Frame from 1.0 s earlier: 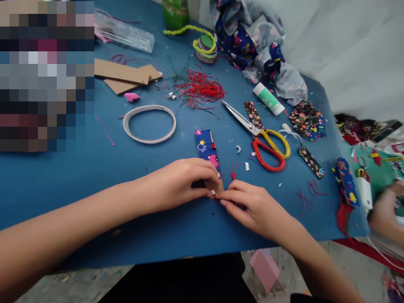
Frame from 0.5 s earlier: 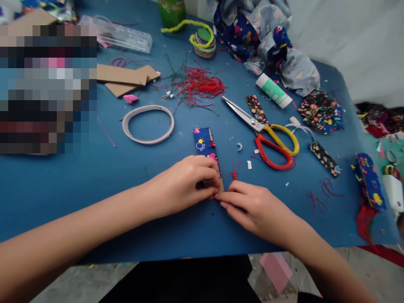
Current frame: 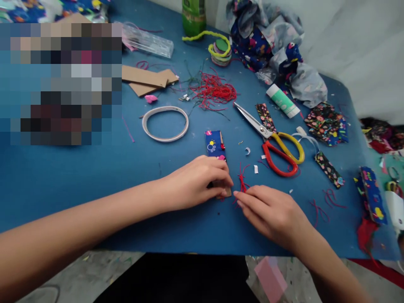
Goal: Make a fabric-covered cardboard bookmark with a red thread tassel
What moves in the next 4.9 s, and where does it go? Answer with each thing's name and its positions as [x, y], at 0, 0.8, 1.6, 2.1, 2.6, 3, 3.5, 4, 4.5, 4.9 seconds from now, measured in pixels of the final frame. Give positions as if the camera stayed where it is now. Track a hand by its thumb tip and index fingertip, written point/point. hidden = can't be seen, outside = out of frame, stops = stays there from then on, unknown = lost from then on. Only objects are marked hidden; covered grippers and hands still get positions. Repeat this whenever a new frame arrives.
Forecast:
left hand: [228, 192]/[231, 192] [225, 190]/[240, 161] [222, 187]/[238, 161] [223, 188]/[239, 161] [222, 188]/[238, 161] [222, 185]/[238, 160] [223, 186]/[238, 160] [221, 186]/[237, 159] [223, 185]/[239, 160] [218, 177]/[238, 160]
right hand: [242, 202]/[233, 195] [230, 191]/[230, 193] [224, 192]/[228, 191] [225, 192]/[229, 188] [223, 194]/[228, 188] [220, 193]/[228, 188] [220, 192]/[230, 187] [219, 193]/[229, 187] [216, 194]/[229, 185] [227, 192]/[218, 194]

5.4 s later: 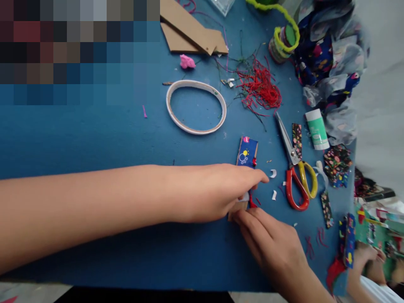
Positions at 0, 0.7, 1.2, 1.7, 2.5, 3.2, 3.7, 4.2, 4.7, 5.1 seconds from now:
blue patterned fabric-covered cardboard bookmark: [244, 168] [244, 169] [244, 169] [243, 168] [243, 169] [244, 175] [244, 176] [249, 182] [247, 184] [244, 181]
small white tape backing piece: hidden hidden hidden [236, 214] hidden hidden hidden [273, 185] hidden hidden
left hand: [239, 200]/[266, 185] [240, 202]/[265, 186] [239, 202]/[265, 186] [239, 202]/[265, 187] [237, 197]/[264, 185] [237, 198]/[264, 191] [239, 198]/[262, 191] [245, 197]/[259, 197] [239, 208]/[247, 184] [234, 208]/[239, 201]
right hand: [243, 224]/[232, 215] [243, 224]/[232, 217] [243, 222]/[232, 217] [243, 222]/[234, 217] [241, 211]/[230, 207] [251, 217]/[237, 217] [246, 218]/[236, 218] [279, 191]/[270, 187] [263, 203]/[260, 189] [251, 204]/[244, 187]

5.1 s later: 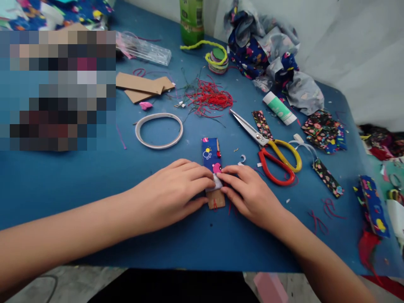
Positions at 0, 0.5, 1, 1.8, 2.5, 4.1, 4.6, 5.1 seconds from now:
blue patterned fabric-covered cardboard bookmark: [213, 171] [212, 172] [212, 172] [212, 172] [212, 173] [189, 170] [227, 220] [244, 264]
left hand: [207, 195]/[215, 189] [203, 183]/[202, 185] [209, 189]/[211, 189] [219, 186]/[217, 182] [212, 204]/[216, 182] [213, 203]/[215, 189] [267, 211]/[267, 201] [266, 225]/[273, 234]
right hand: [224, 188]/[216, 176] [215, 179]/[213, 176] [221, 193]/[217, 195] [225, 204]/[214, 207] [218, 215]/[215, 213] unknown

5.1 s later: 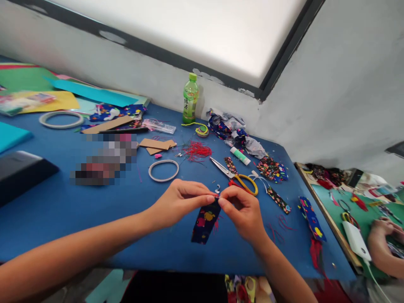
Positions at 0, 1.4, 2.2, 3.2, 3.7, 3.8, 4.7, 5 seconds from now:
blue patterned fabric-covered cardboard bookmark: [206, 220] [168, 189] [168, 188] [171, 190] [171, 190] [170, 190] [167, 187] [168, 187]
small red thread tassel: [217, 224] [204, 201] [201, 202] [202, 206] [203, 209] [203, 209] [203, 206] [203, 205]
left hand: [214, 200]/[218, 206] [205, 196]/[207, 199] [204, 195]/[204, 197] [201, 197]/[203, 198] [201, 200]/[203, 201] [203, 201]/[203, 200] [207, 198]/[199, 197] [206, 199]/[199, 196]
right hand: [219, 200]/[219, 204] [205, 197]/[206, 198] [207, 195]/[207, 197] [206, 195]/[207, 200] [205, 201]/[207, 204] stops

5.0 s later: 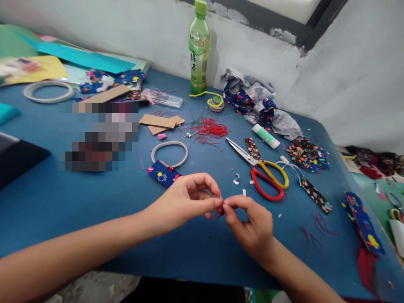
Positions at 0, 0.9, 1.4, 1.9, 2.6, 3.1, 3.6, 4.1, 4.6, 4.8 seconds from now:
left hand: [226, 203]/[217, 195] [226, 206]/[230, 204] [221, 201]/[226, 196] [217, 199]/[227, 196] [216, 199]/[226, 193] [216, 203]/[226, 197] [216, 202]/[226, 191] [216, 204]/[226, 191] [216, 208]/[228, 194] [216, 213]/[229, 197]
right hand: [226, 205]/[224, 208] [228, 202]/[225, 203] [227, 201]/[224, 204] [225, 200]/[224, 198] [227, 205]/[222, 203] [228, 206]/[223, 210] [228, 206]/[222, 205] [226, 206]/[221, 203] [226, 209]/[223, 215] [227, 214]/[225, 219]

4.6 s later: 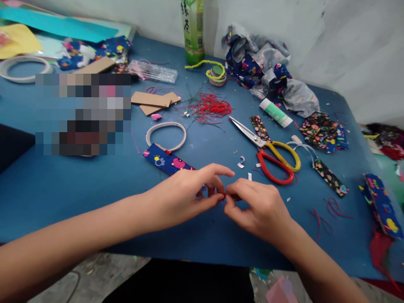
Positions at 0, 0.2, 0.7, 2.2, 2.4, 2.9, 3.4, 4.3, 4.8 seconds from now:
small red thread tassel: [223, 196] [225, 199] [229, 197] [228, 191] [231, 189] [228, 191] stops
left hand: [220, 193]/[233, 178] [220, 198]/[234, 182] [220, 192]/[233, 182] [220, 179]/[223, 173] [222, 188]/[225, 183] [224, 193]/[228, 194] [224, 190]/[228, 193] [220, 191]/[223, 194] [219, 192]/[221, 195]
right hand: [230, 194]/[228, 200] [232, 199]/[230, 205] [248, 195]/[248, 201] [232, 193]/[230, 198] [233, 193]/[230, 196] [231, 195]/[230, 195] [231, 193]/[228, 196] [229, 195]/[229, 199] [229, 194]/[225, 196]

